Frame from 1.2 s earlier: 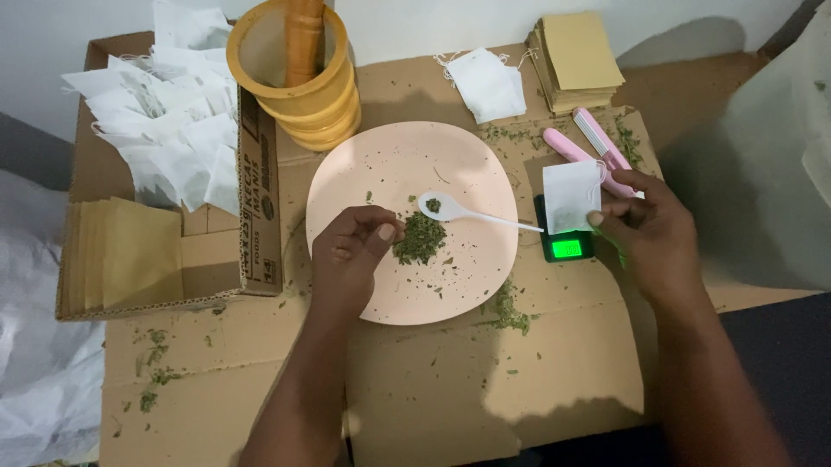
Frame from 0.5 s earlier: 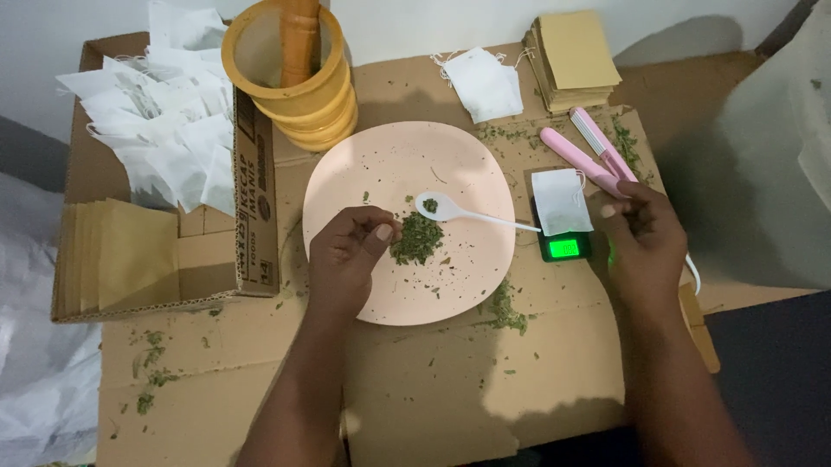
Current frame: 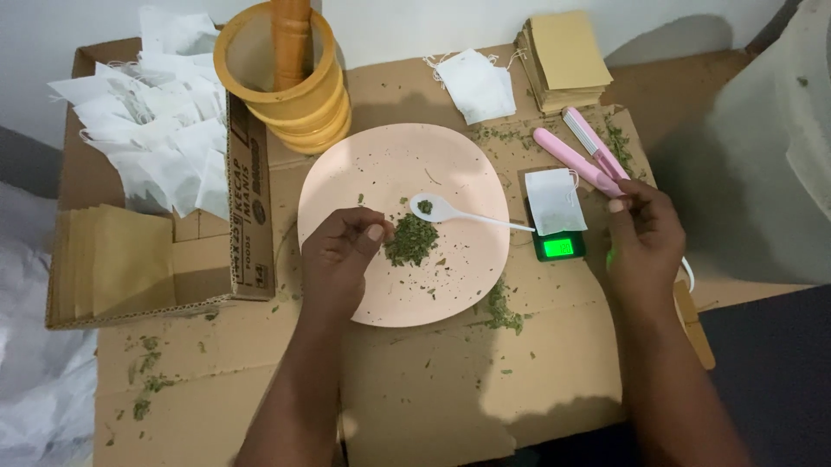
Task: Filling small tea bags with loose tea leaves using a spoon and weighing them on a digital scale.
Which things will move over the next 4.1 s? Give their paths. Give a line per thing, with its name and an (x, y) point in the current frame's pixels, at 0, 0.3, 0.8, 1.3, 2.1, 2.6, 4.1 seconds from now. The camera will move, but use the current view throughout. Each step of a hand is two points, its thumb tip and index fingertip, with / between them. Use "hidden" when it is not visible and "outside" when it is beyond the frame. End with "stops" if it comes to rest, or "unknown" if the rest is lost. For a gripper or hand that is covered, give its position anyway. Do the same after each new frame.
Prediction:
white tea bag: (554, 201) (554, 201) (554, 201) (554, 201) (554, 201) (554, 201) (414, 221)
left hand: (379, 228)/(380, 223) (378, 229)/(381, 223) (379, 229)/(383, 224) (380, 229)/(383, 223) (379, 229)/(382, 223) (377, 229)/(382, 219) (395, 244)/(381, 204)
right hand: (614, 204)/(617, 185) (615, 203)/(619, 186) (618, 204)/(618, 187) (615, 202)/(617, 186) (611, 206)/(611, 187) (590, 195)/(590, 178) (436, 209)/(446, 173)

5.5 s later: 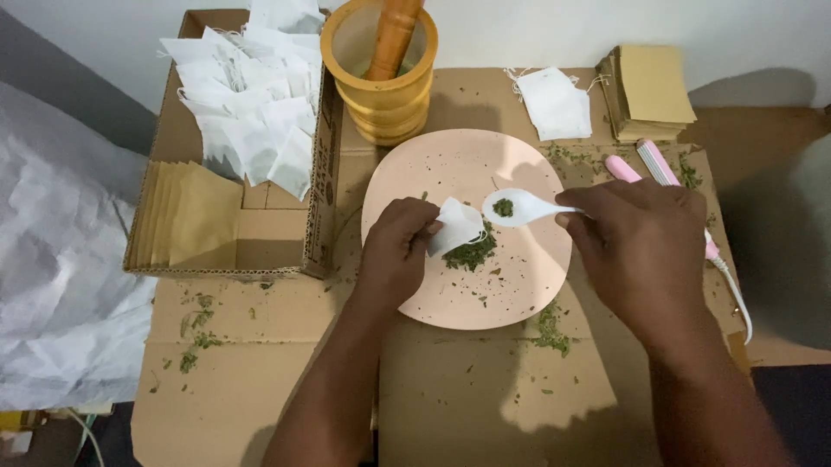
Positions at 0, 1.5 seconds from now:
left hand: (424, 230)/(441, 227) (438, 215)/(442, 217)

